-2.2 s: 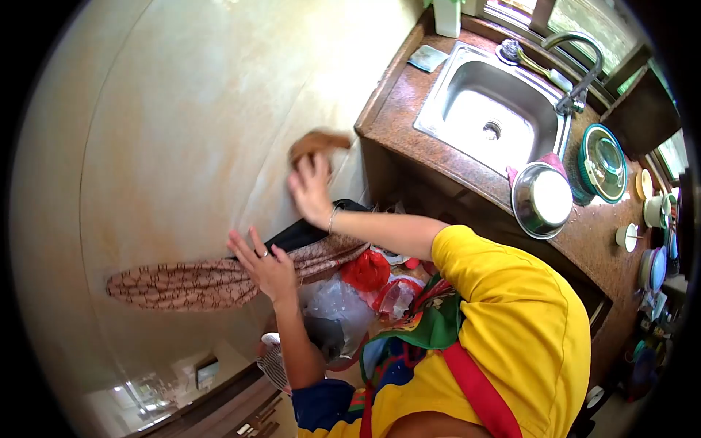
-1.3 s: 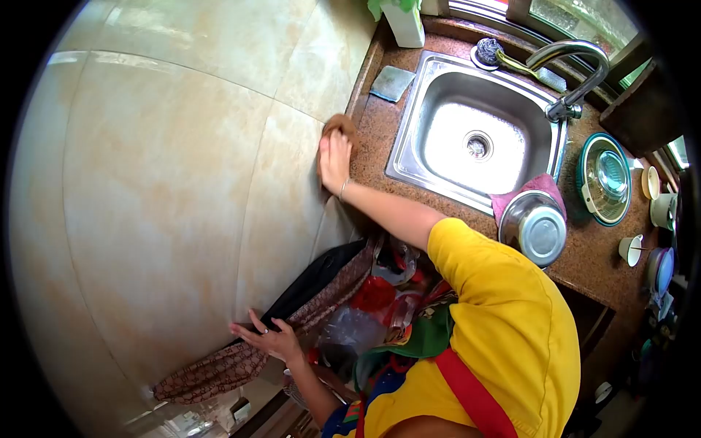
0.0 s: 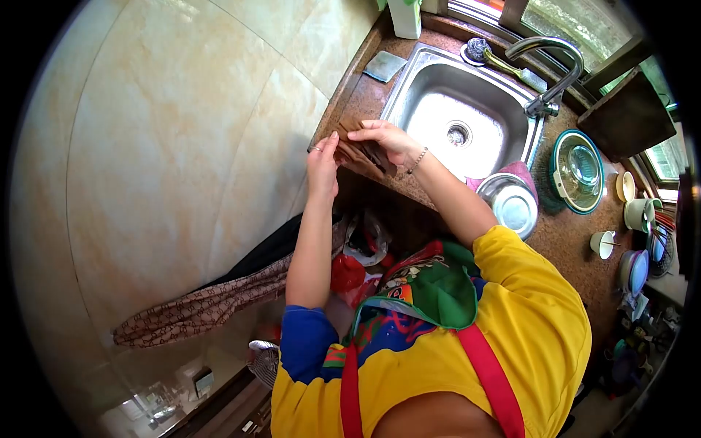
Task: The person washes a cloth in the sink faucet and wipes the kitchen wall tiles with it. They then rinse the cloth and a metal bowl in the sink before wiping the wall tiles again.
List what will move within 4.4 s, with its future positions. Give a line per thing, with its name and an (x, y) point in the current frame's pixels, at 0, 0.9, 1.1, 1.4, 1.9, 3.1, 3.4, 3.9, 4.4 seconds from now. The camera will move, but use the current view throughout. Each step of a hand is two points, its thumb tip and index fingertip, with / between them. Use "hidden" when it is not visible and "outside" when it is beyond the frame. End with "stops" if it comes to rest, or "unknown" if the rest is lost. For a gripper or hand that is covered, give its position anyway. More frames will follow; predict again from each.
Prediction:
brown cloth: (363, 155) (389, 166) (428, 194) (369, 154) (332, 142) (366, 165) (415, 199) (450, 252) (511, 284)
left hand: (333, 135)/(341, 137) (360, 237)/(361, 235) (351, 253)/(352, 250) (353, 255)/(353, 252) (352, 217)/(354, 216) (342, 176)/(340, 174) (119, 398)/(92, 370) unknown
right hand: (352, 134)/(346, 135) (373, 187)/(371, 176) (424, 215)/(415, 202) (348, 172)/(346, 159) (330, 129)/(330, 128) (366, 158)/(355, 148) (423, 205)/(409, 183) (458, 262)/(447, 237) (517, 292)/(512, 261)

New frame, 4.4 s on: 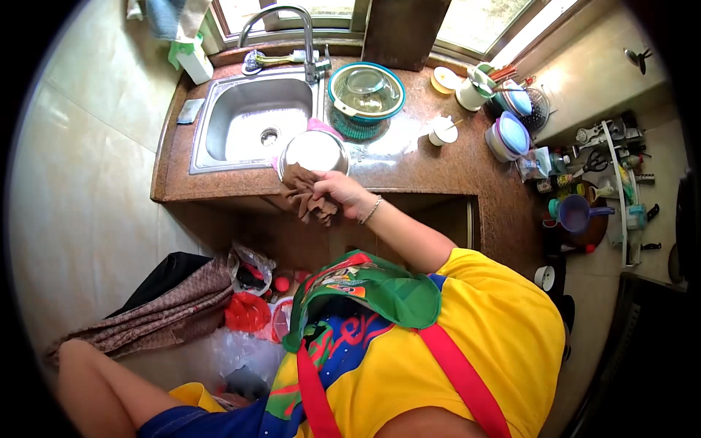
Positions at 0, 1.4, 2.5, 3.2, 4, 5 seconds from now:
brown cloth: (308, 194) (406, 166) (406, 166) (406, 166) (342, 156) (223, 163)
stainless steel bowl: (314, 158) (313, 162) (311, 153) (316, 141) (157, 140) (188, 167)
right hand: (315, 195)/(296, 176) (337, 132)/(340, 134) (344, 141)/(342, 135) (357, 143)/(354, 138) (341, 164)/(349, 143) (223, 174)/(220, 156)

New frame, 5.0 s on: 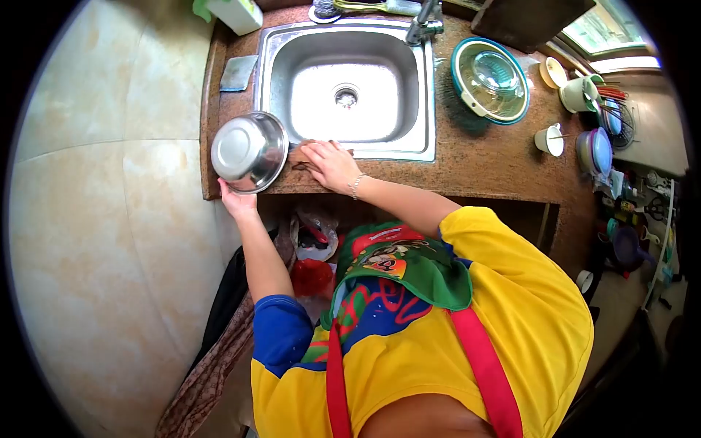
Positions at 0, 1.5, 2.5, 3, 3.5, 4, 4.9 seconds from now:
brown cloth: (313, 160) (303, 149) (279, 82) (321, 91) (350, 118) (371, 87) (345, 65)
stainless steel bowl: (250, 152) (238, 160) (253, 166) (255, 165) (247, 165) stops
left hand: (216, 178)/(225, 163) (220, 189)/(223, 179) (233, 199)/(226, 196) (234, 200)/(233, 190) (296, 103)/(332, 92) (338, 62)/(359, 63) (357, 42)/(340, 49)
right hand: (311, 171)/(305, 148) (293, 157)/(290, 145) (276, 61)/(270, 63) (322, 56)/(299, 75) (325, 101)/(317, 111) (448, 29)/(445, 27) (441, 4)/(438, 6)

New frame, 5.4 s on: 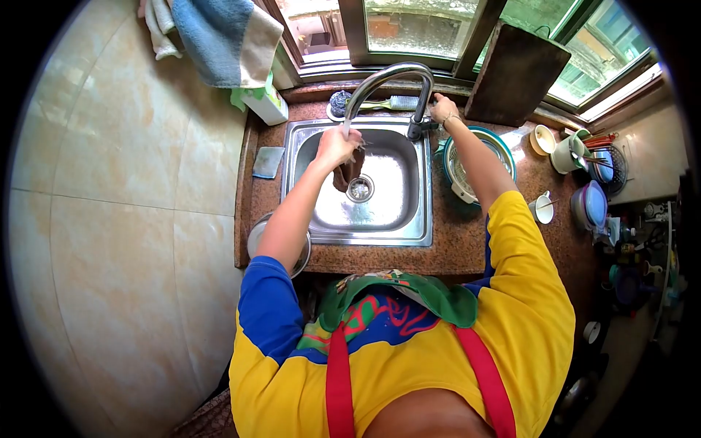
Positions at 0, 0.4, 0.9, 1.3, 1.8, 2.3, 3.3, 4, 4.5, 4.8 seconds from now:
brown cloth: (348, 166) (367, 147) (354, 152) (355, 147) (346, 167) (367, 167) (364, 170) (384, 202) (376, 224) (368, 283)
left hand: (355, 143)/(355, 137) (351, 135)/(355, 132) (346, 133)/(352, 128) (349, 133)/(349, 124) (331, 160)/(327, 159) (350, 136)/(366, 144) (336, 148)/(354, 161) (369, 189)/(373, 198) (349, 218)/(347, 216) (341, 272)/(337, 262)
right hand: (433, 108)/(435, 94) (432, 108)/(436, 93) (426, 105)/(437, 95) (429, 114)/(433, 105) (366, 155)/(365, 154) (372, 137)/(348, 153) (370, 154)/(366, 167) (386, 199)/(396, 194) (393, 221)/(388, 212) (378, 286)/(371, 281)

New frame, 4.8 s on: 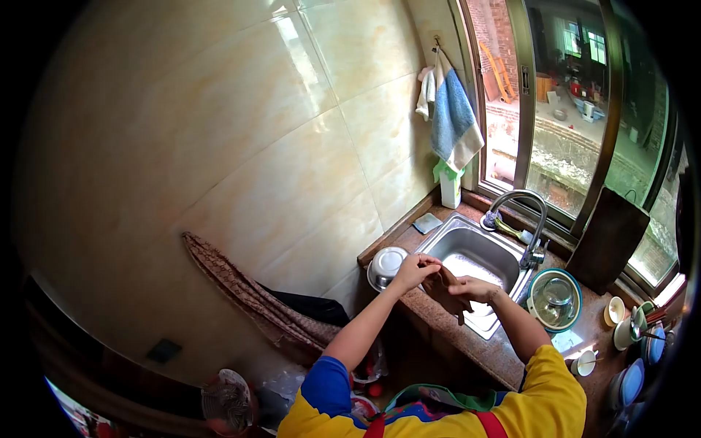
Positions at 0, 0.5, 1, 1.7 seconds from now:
brown cloth: (445, 290) (399, 292) (315, 174) (282, 42)
left hand: (438, 268)/(439, 265) (375, 283)/(385, 273) (285, 206)/(283, 199) (300, 192)/(296, 186)
right hand: (450, 290)/(445, 295) (418, 271)/(415, 266) (305, 158)/(308, 146) (273, 30)/(293, 9)

